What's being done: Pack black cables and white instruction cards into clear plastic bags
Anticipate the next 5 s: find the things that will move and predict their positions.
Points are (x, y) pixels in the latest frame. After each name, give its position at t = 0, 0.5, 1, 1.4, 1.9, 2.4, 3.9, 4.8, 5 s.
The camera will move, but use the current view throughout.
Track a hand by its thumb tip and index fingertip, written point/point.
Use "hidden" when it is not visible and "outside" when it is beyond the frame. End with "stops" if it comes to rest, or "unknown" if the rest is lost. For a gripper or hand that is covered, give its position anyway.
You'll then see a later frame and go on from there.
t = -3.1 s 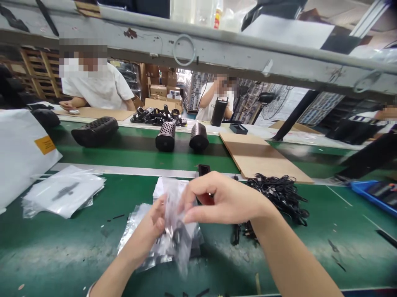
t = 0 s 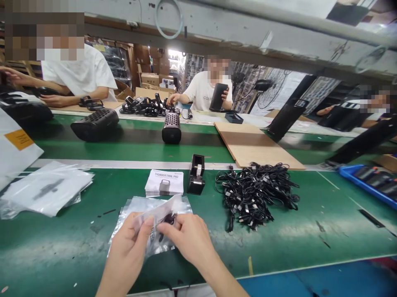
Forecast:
white instruction card: (165, 181) (165, 181) (164, 183) (162, 182) (162, 183) (163, 183) (211, 217) (213, 237) (212, 236)
right hand: (162, 226)/(177, 241) (166, 196)/(166, 182) (164, 189)/(171, 188) (164, 189)/(169, 189) (163, 190)/(167, 190) (167, 192)/(165, 194) (225, 221)/(224, 228) (224, 241)/(229, 252) (223, 240)/(229, 251)

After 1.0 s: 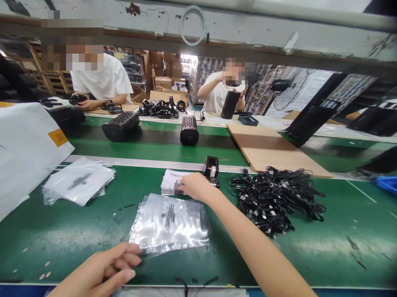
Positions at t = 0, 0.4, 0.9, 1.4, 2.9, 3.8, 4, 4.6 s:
white instruction card: (179, 181) (177, 181) (177, 181) (178, 182) (227, 219) (229, 239) (228, 238) (212, 235)
left hand: (133, 266)/(140, 251) (178, 237)/(182, 233) (178, 241)/(183, 237) (178, 242)/(184, 238) (195, 221)/(193, 232) (196, 229)/(194, 228) (196, 229)/(195, 229) (197, 232)/(194, 235)
right hand: (179, 187)/(185, 187) (179, 188)/(183, 188) (178, 189)/(182, 189) (182, 191)/(180, 192) (241, 224)/(240, 232) (241, 244)/(246, 256) (240, 243)/(245, 255) (229, 237)/(228, 245)

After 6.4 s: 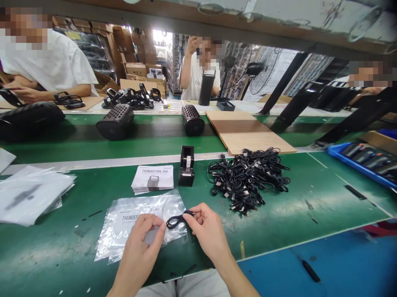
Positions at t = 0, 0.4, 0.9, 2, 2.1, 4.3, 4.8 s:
clear plastic bag: (148, 220) (147, 219) (130, 238) (161, 236) (163, 234) hidden hidden
white instruction card: (141, 224) (145, 223) (135, 236) (163, 241) (164, 239) hidden hidden
coiled black cable: (181, 219) (152, 229) (128, 243) (156, 243) (158, 240) hidden hidden
left hand: (164, 225)/(163, 229) (162, 223)/(162, 225) (130, 225)/(143, 190) (140, 209)/(148, 205) (131, 204)/(145, 197) unknown
right hand: (186, 213)/(189, 215) (168, 220)/(162, 231) (134, 231)/(133, 237) (180, 204)/(169, 207) (184, 206)/(170, 212) (167, 205)/(163, 201) (167, 183)/(163, 187)

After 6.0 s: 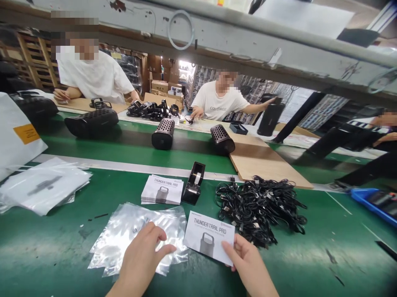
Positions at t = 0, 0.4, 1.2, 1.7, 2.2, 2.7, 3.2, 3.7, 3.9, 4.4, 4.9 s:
clear plastic bag: (148, 236) (150, 234) (143, 236) (145, 238) (146, 238) (149, 233) (154, 229) (154, 230) (154, 229) (149, 232) (149, 232)
white instruction card: (209, 238) (202, 237) (194, 251) (187, 266) (183, 254) (156, 227) (149, 227) stops
coiled black cable: hidden hidden hidden hidden hidden hidden (236, 187) (253, 187) (268, 182) (185, 244) (182, 235)
left hand: (170, 239)/(164, 244) (167, 236)/(166, 250) (166, 238)/(167, 242) (167, 246)/(167, 245) (169, 246)/(168, 248) (173, 240)/(171, 246) (175, 241)/(170, 252) (175, 243)/(173, 246) (174, 244)/(173, 246) (183, 239)/(184, 221) (179, 230)/(180, 219)
right hand: (221, 239)/(218, 238) (213, 242)/(209, 239) (204, 257)/(202, 250) (203, 263)/(199, 261) (197, 259)/(195, 271) (174, 240)/(173, 244) (227, 194)/(222, 189) (251, 184)/(245, 181) (272, 183)/(264, 180) (194, 236)/(188, 237) (200, 245)/(194, 254)

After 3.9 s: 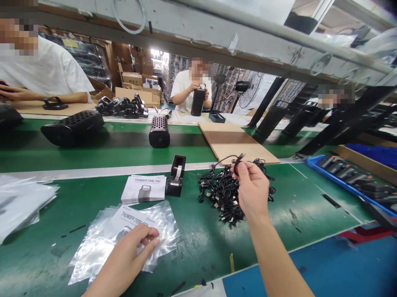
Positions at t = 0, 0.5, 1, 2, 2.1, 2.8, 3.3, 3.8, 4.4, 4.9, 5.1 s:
clear plastic bag: (136, 230) (130, 234) stops
coiled black cable: (236, 164) (164, 236) (163, 229) (165, 239) (161, 235) (156, 239) (156, 241) (161, 241) (165, 253) (167, 255) (169, 255)
left hand: (159, 239)/(159, 241) (161, 232)/(165, 215) (158, 225)/(162, 214) (163, 239)/(165, 222) (160, 235)/(158, 219) (158, 232)/(161, 224) (160, 241)/(163, 223) (162, 244)/(161, 222) (173, 251)/(179, 239) stops
right hand: (239, 164)/(234, 163) (173, 227)/(167, 229) (179, 234)/(176, 243) (167, 236)/(168, 242) (166, 239)/(163, 238) (167, 252)/(157, 245) (165, 254)/(157, 250) (168, 239)/(164, 248) (176, 249)/(173, 258) (180, 251)/(176, 261) (182, 249)/(179, 262)

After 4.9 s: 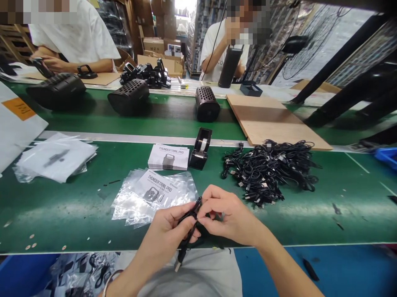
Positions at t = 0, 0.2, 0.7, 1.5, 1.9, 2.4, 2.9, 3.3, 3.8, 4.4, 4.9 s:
coiled black cable: (192, 217) (193, 217) (193, 215) (195, 221) (194, 216) (193, 206) (193, 205) (192, 205) (191, 206) (197, 204) (199, 208)
right hand: (205, 217)/(201, 224) (207, 215)/(203, 225) (202, 218)/(198, 224) (204, 226)/(199, 231) (202, 219)/(198, 224) (196, 214)/(194, 218) (195, 214)/(189, 216) (202, 209)/(195, 207) (201, 206)/(197, 209) (208, 202)/(206, 206) (206, 202)/(202, 191)

